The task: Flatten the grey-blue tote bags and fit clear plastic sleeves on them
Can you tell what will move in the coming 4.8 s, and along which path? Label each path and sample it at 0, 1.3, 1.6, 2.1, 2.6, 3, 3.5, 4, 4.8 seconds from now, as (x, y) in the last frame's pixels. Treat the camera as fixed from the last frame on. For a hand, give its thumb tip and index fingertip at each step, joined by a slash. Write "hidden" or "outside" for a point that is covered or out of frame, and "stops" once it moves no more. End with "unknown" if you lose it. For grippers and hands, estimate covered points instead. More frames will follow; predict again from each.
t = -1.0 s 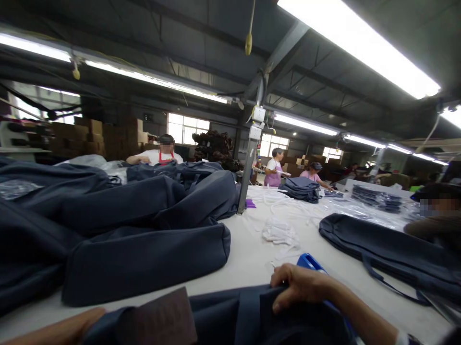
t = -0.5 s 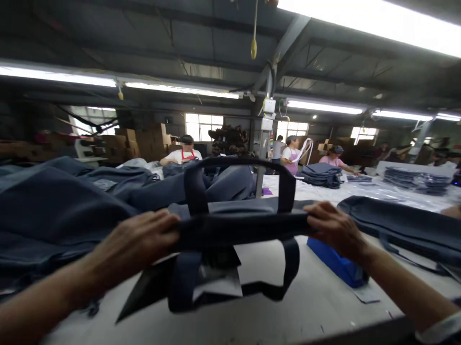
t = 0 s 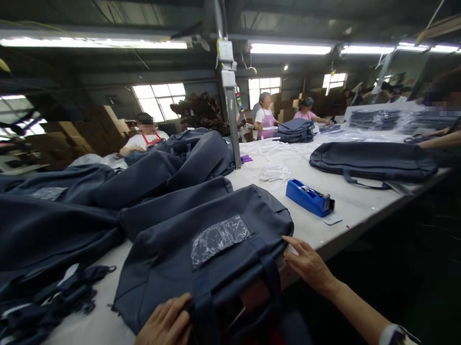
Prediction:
grey-blue tote bag with hang tags: (207, 257) (212, 250) (211, 250) (211, 252) (207, 252) (212, 249) (223, 246) (205, 249) (192, 250)
right hand: (292, 256)/(284, 255) (253, 233)/(253, 230) (256, 283)/(246, 273) (241, 261)/(236, 253) (277, 218)/(277, 219) (278, 227)/(278, 217) (227, 270)/(215, 266) (216, 267)/(209, 261) (180, 281)/(179, 269)

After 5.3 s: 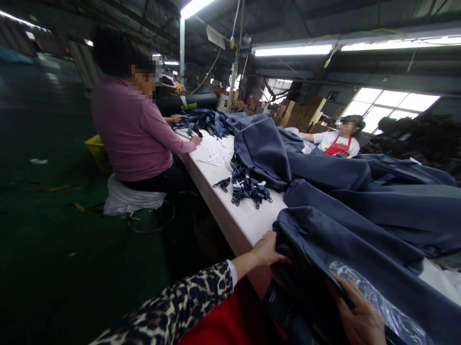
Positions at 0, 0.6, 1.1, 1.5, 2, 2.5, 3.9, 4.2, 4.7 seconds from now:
grey-blue tote bag with hang tags: (360, 286) (361, 288) (361, 288) (364, 293) (359, 291) (360, 293) (356, 292) (358, 296) (363, 308)
left hand: (291, 264)/(280, 241) (276, 251)/(269, 250) (280, 254)/(274, 249) (273, 259)/(268, 255) (281, 259)/(271, 252) (275, 254)/(268, 253) (267, 248)/(266, 253) (269, 244)/(266, 248) (268, 235)/(262, 229)
right hand: (330, 285)/(328, 273) (324, 290)/(319, 276) (323, 292)/(318, 276) (308, 290)/(307, 271) (297, 274)/(294, 271) (298, 282)/(290, 265) (296, 289)/(281, 266) (275, 291)/(279, 266) (284, 276)/(276, 257)

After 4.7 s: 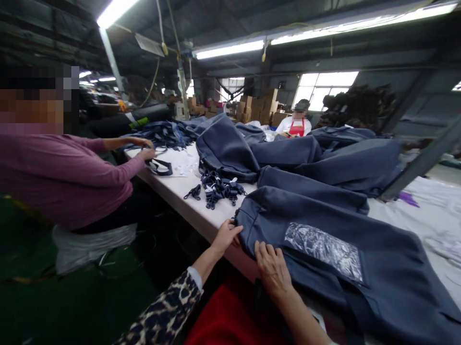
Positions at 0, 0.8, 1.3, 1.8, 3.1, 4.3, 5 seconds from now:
grey-blue tote bag with hang tags: (328, 257) (314, 246) (311, 254) (296, 249) (303, 242) (302, 252) (311, 255)
left hand: (243, 226)/(237, 223) (288, 210)/(287, 198) (287, 214)/(286, 203) (285, 216)/(285, 205) (305, 221)/(307, 210) (313, 239)/(315, 222) (319, 247)/(309, 238)
right hand: (265, 257)/(256, 243) (245, 257)/(242, 247) (278, 230)/(274, 217) (343, 233)/(347, 224) (386, 262)/(387, 246) (363, 291)/(359, 271) (315, 276)/(311, 274)

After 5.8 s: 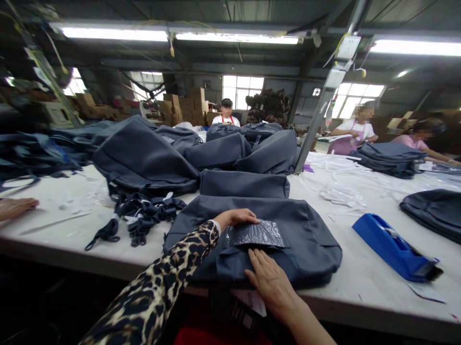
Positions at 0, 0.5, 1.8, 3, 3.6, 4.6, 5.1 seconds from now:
grey-blue tote bag with hang tags: (254, 240) (250, 241) (255, 236) (261, 237) (255, 209) (247, 213) (242, 208)
left hand: (262, 223)/(253, 224) (256, 221)/(255, 223) (259, 223)/(251, 223) (219, 277)/(228, 268) (228, 212)/(236, 203) (236, 173)/(238, 167) (226, 176)/(224, 173)
right hand: (248, 270)/(248, 253) (247, 244)/(251, 244) (267, 291)/(262, 271) (291, 318)/(289, 328) (300, 206)/(287, 185) (253, 149)/(250, 141) (229, 145)/(231, 138)

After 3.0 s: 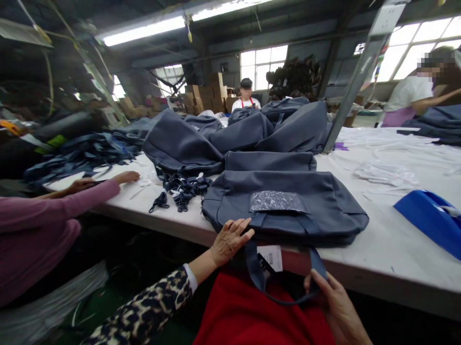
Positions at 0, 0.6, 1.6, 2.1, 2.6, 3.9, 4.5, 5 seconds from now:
grey-blue tote bag with hang tags: (282, 207) (276, 175) (269, 181) (264, 177) (263, 177) (256, 177) stops
left hand: (245, 238)/(253, 232) (251, 181)/(259, 173) (258, 144)/(259, 139) (249, 148)/(247, 146) (245, 161)/(247, 159) (246, 152)/(256, 151) (251, 162)/(246, 147) (268, 170)/(242, 147)
right hand: (311, 271)/(309, 280) (319, 161)/(308, 148) (273, 119)/(271, 112) (250, 118)/(252, 113) (252, 107)/(258, 129) (250, 107)/(254, 128) (256, 112)/(253, 135) (250, 112)/(254, 129)

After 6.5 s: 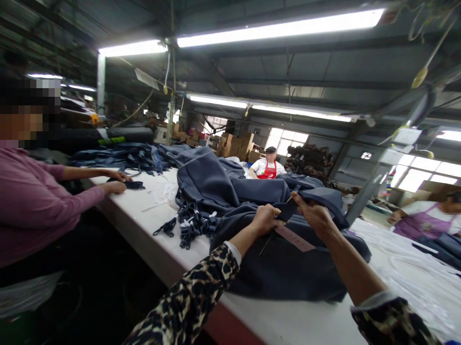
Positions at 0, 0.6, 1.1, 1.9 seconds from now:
left hand: (288, 225)/(287, 223) (277, 245)/(273, 239) (289, 241)/(287, 238) (288, 240)/(288, 235)
right hand: (292, 194)/(295, 206) (293, 194)/(298, 215) (288, 204)/(284, 211) (288, 202)/(277, 207)

